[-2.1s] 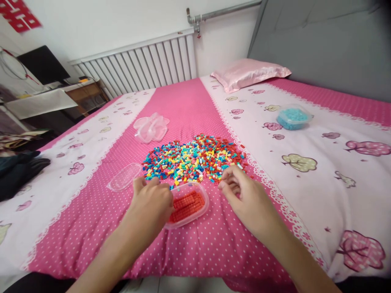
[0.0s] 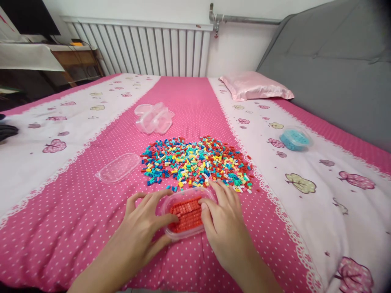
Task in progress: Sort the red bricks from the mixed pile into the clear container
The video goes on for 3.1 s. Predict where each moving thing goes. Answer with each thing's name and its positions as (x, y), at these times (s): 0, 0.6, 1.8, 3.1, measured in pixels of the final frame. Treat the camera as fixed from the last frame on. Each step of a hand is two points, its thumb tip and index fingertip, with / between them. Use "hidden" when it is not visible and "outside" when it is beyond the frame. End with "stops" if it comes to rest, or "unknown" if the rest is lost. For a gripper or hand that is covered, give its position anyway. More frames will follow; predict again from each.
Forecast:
left hand: (173, 229)/(179, 220) (173, 226)/(179, 219) (172, 224)/(181, 217) (139, 179)/(145, 176)
right hand: (207, 203)/(199, 203) (207, 203)/(200, 199) (207, 203)/(198, 207) (229, 195)/(216, 187)

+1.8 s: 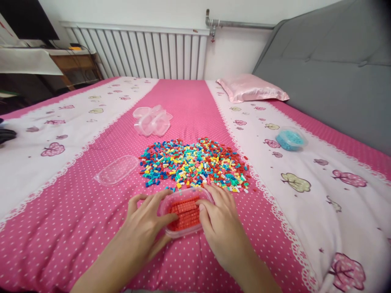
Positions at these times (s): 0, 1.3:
left hand: (171, 225)/(179, 218) (138, 181)/(144, 178)
right hand: (205, 203)/(196, 207) (225, 195)/(213, 187)

